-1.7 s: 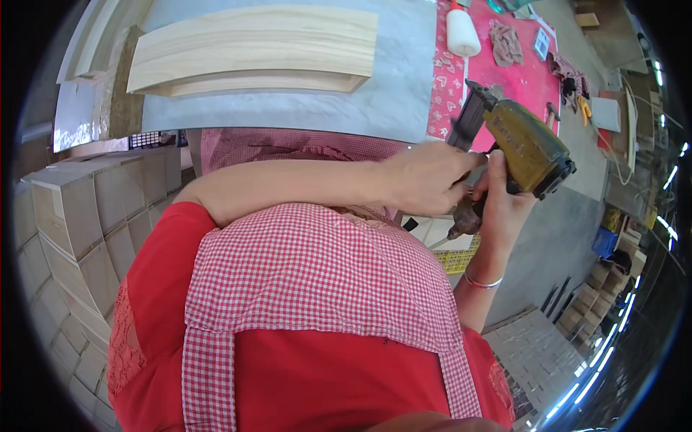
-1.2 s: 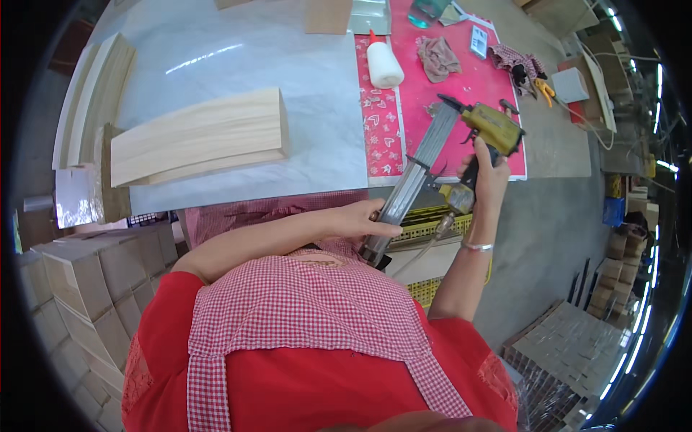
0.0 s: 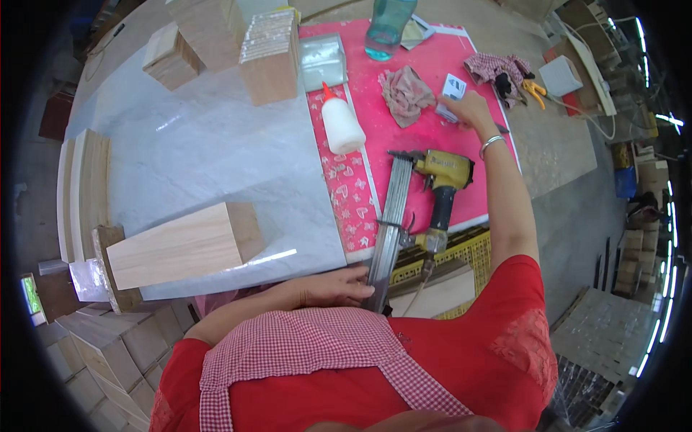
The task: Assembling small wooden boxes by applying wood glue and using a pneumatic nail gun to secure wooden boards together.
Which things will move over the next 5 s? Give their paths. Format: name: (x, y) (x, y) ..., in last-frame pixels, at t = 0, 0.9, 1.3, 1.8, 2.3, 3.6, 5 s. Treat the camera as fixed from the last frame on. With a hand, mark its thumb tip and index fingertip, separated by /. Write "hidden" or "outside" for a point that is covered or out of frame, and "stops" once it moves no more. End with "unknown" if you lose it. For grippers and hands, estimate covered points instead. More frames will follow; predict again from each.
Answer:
strip of nails: hidden hidden hidden hidden hidden (475, 87) (413, 176)
left hand: (374, 289)/(381, 285) (372, 294)/(384, 282) (372, 293)/(382, 281) (374, 291)/(384, 281) (372, 292)/(382, 282) (372, 296)/(383, 282) (375, 307)/(381, 300)
right hand: (450, 103)/(457, 111) (461, 98)/(475, 98) (462, 95)/(474, 96) (483, 88)/(490, 76) (472, 94)/(472, 92) (476, 92)/(481, 95) (407, 185)/(413, 171)

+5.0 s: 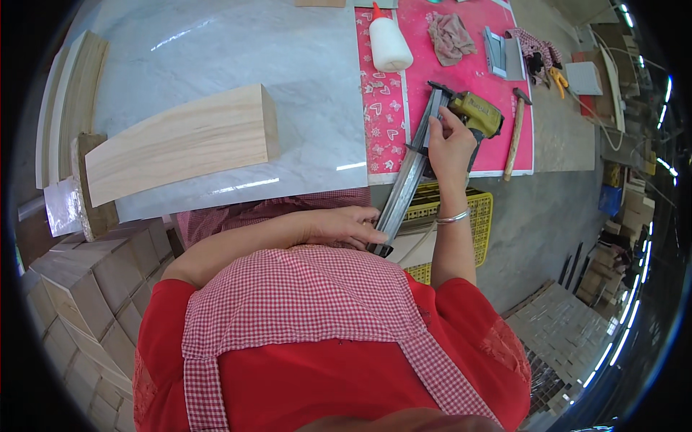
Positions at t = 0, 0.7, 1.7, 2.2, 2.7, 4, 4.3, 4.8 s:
yellow pneumatic nail gun: (471, 121) (471, 124) (464, 142) (489, 150) (455, 138) (392, 117) (399, 88) (370, 44)
curved wooden box frame: (181, 141) (181, 141) (181, 141) (181, 141) (181, 141) (150, 171) (157, 163) (151, 163)
left hand: (386, 238)/(387, 234) (387, 246)/(387, 235) (363, 223)/(359, 202) (337, 226)/(339, 209) (312, 237)/(312, 215) (240, 157)/(199, 93) (246, 159)/(213, 87) (247, 159)/(215, 87)
right hand: (434, 119)/(441, 108) (420, 125)/(430, 112) (437, 164)/(446, 159) (462, 184)/(498, 161) (445, 174)/(457, 137) (401, 166)/(394, 117) (397, 140)/(404, 92) (370, 85)/(374, 45)

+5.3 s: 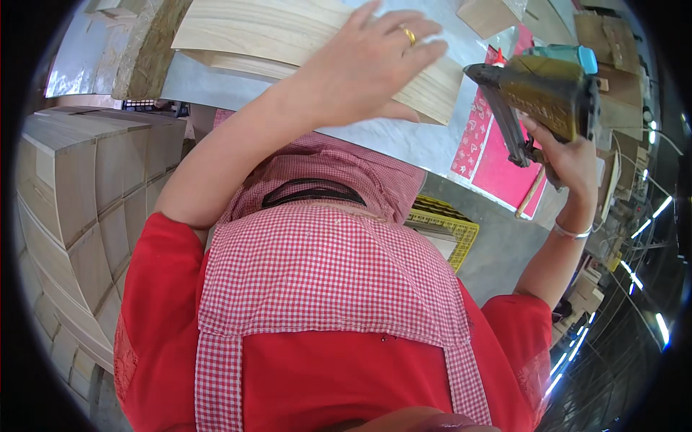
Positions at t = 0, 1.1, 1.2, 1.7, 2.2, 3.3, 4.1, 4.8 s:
yellow pneumatic nail gun: (537, 102) (572, 160) (569, 142) (536, 73) (507, 51) (510, 53) (511, 48) (498, 11)
curved wooden box frame: (308, 45) (394, 102) (394, 102) (372, 93) (367, 93) (380, 96) stops
left hand: (414, 117)/(427, 53) (314, 122)/(340, 58) (299, 84)/(316, 11) (355, 98)/(373, 12) (355, 94)/(372, 19) (371, 29)/(373, 37) (354, 93)/(372, 19) (353, 93)/(368, 22)
right hand: (526, 125)/(539, 107) (556, 183)/(568, 174) (556, 169)/(567, 159) (526, 115)/(533, 82) (504, 99)/(506, 63) (499, 104)/(503, 67) (508, 94)/(505, 54) (487, 58)/(493, 17)

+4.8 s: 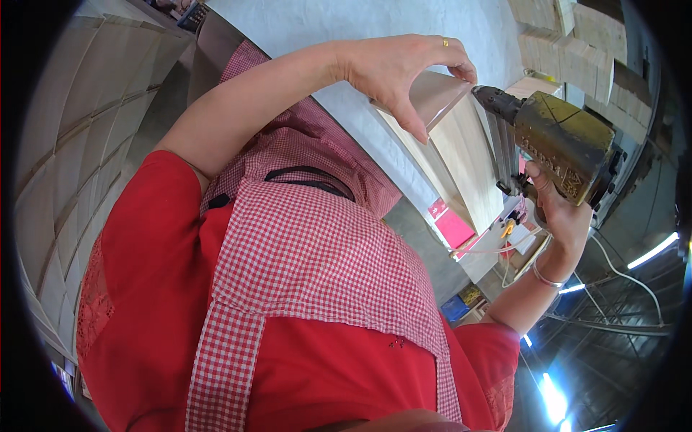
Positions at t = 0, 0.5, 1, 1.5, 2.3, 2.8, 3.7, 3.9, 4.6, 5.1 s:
yellow pneumatic nail gun: (554, 146) (545, 167) (532, 180) (537, 187) (478, 196) (479, 211) stops
curved wooden box frame: (452, 157) (450, 158) (446, 158) (451, 157) (423, 96) (440, 106) (413, 84) (428, 87) stops
white glue bottle with red nozzle: (497, 156) (497, 156) (497, 156) (497, 156) (497, 156) (497, 156) (497, 156) (497, 155) (506, 162) (449, 111)
left hand: (417, 129)/(467, 81) (412, 133)/(452, 70) (417, 97)/(447, 67) (418, 97)/(446, 65) (394, 15)/(373, 2) (345, 2)/(344, 7) (273, 4)/outside outside (384, 127)/(411, 116) (387, 155)/(411, 141)
right hand: (526, 170)/(546, 144) (516, 193)/(543, 169) (495, 209)/(524, 179) (507, 210)/(539, 187) (459, 208)/(480, 206) (449, 194)/(450, 177) (451, 177)/(441, 164) (488, 153)/(501, 163) (508, 168)/(515, 171) (457, 119)/(483, 108)

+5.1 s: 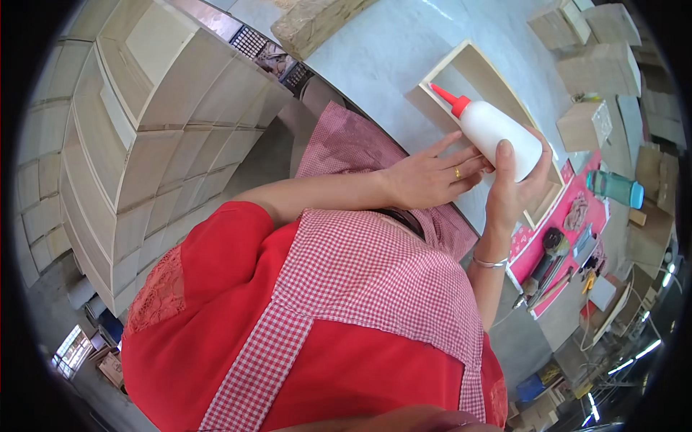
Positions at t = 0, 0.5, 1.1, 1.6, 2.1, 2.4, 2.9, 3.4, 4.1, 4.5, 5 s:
white glue bottle with red nozzle: (497, 137) (503, 121) (526, 93) (554, 148) (570, 203) (573, 224) (567, 244) (549, 273) (505, 114) (494, 128) (494, 132)
left hand: (457, 192)/(476, 177) (456, 193)/(470, 180) (456, 189)/(467, 178) (452, 188)/(465, 175) (445, 188)/(461, 171) unknown
right hand: (502, 140)/(526, 129) (498, 123)/(533, 113) (522, 89)/(552, 91) (553, 145)/(577, 148) (570, 201)/(588, 208) (574, 223)/(588, 231) (569, 243)/(582, 250) (552, 274)/(568, 276) (513, 111)/(527, 113) (497, 123)/(522, 123) (501, 131)/(525, 128)

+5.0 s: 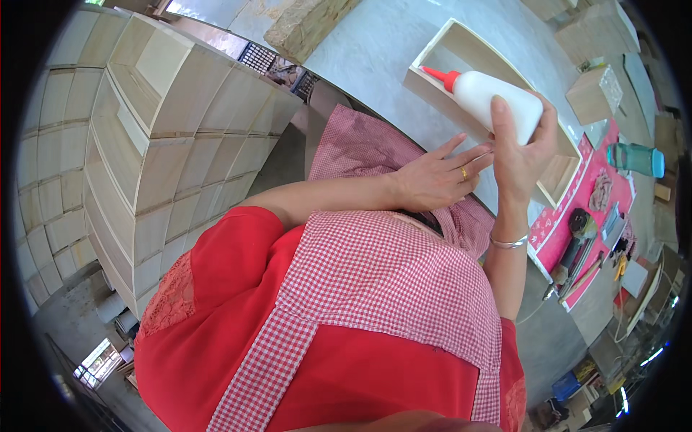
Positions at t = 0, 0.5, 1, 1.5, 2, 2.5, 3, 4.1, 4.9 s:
white glue bottle with red nozzle: (494, 105) (531, 152) (564, 221) (576, 257) (591, 190) (587, 165) stops
thin plywood panel: hidden hidden hidden (479, 308) (479, 308) (479, 308) (452, 303) (529, 108) (489, 95)
left hand: (460, 193)/(469, 178) (458, 198)/(470, 180) (458, 201)/(469, 182) (457, 201)/(468, 182) (443, 198)/(455, 182) (433, 169)/(449, 162) (429, 174)/(449, 170) (372, 88)/(364, 67) (406, 72)/(402, 59)
right hand: (501, 102)/(526, 98) (532, 148)/(556, 143) (568, 218)/(587, 216) (580, 256)/(592, 258) (587, 188)/(597, 205) (566, 300)/(568, 310) (448, 280)/(432, 307) (549, 220)/(589, 161) (545, 178)/(555, 116)

